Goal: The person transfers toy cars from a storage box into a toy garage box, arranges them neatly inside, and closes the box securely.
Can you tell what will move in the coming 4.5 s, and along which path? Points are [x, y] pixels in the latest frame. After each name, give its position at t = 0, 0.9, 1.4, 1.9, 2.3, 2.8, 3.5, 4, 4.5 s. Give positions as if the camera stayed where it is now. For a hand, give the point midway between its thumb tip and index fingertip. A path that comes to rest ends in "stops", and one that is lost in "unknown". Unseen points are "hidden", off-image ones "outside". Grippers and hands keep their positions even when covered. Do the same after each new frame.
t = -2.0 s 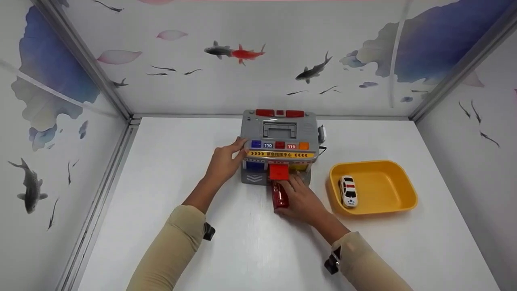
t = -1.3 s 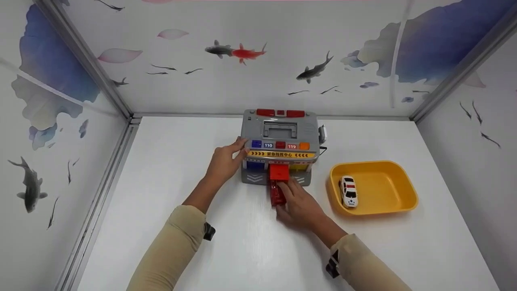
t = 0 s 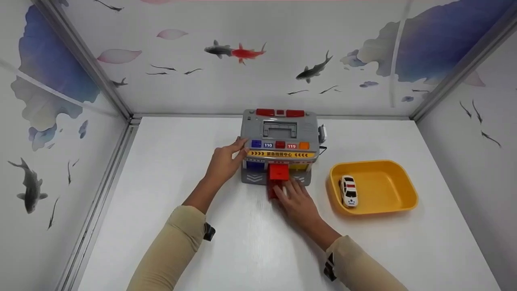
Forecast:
right hand: [280, 195] [280, 194] [281, 190] [281, 188] [278, 192] [278, 192] [278, 188] [279, 185] [281, 184]

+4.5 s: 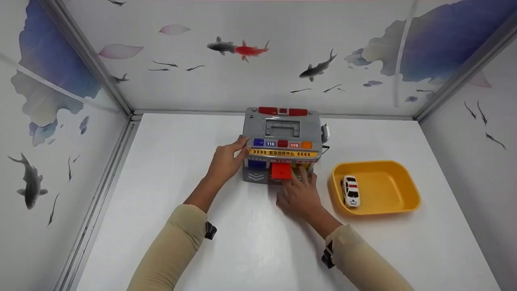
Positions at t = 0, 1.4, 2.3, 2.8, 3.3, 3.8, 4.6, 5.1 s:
right hand: [282, 183] [294, 183] [283, 165] [284, 163] [285, 162] [284, 160] stops

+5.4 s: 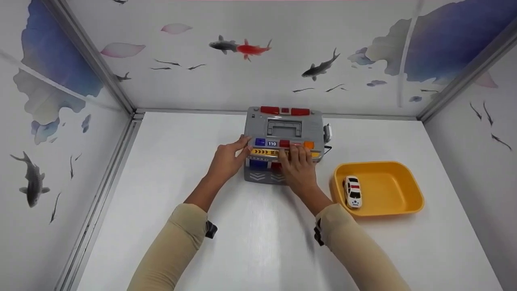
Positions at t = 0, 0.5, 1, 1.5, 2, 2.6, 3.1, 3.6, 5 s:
right hand: [287, 157] [285, 161] [279, 162] [267, 163] [265, 163] [274, 166] [269, 164] [292, 170] [349, 191]

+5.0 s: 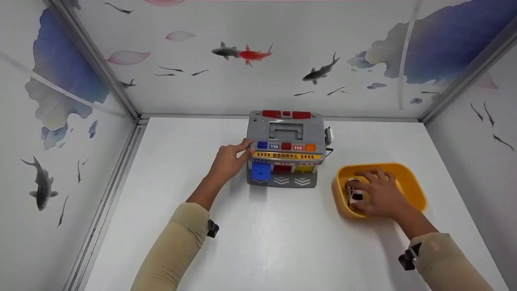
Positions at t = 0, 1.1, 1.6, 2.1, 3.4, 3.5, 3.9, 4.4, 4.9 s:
white toy police car: [355, 195] [359, 185] [350, 184] [338, 188] [309, 199] [306, 201] [294, 202] [283, 203] [271, 201]
right hand: [351, 193] [354, 189] [344, 187] [333, 191] [305, 203] [302, 204] [290, 205] [278, 207] [267, 206]

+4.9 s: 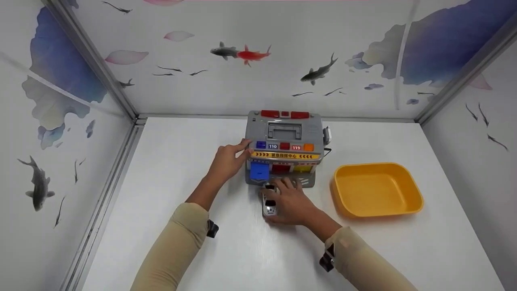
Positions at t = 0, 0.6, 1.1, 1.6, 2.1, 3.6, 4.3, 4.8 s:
white toy police car: [270, 200] [261, 196] [261, 191] [259, 187] [259, 184] hidden hidden hidden
right hand: [266, 206] [259, 201] [260, 197] [263, 195] [263, 189] [261, 190] [264, 189] [266, 185]

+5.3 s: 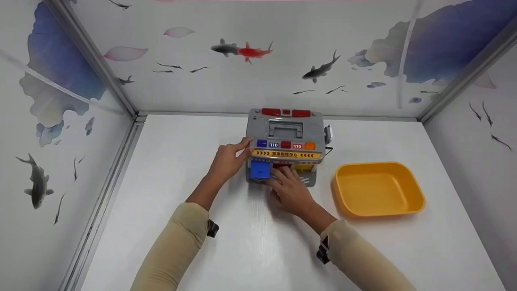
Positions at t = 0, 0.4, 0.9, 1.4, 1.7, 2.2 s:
right hand: [272, 186] [272, 171] [271, 162] [271, 156] stops

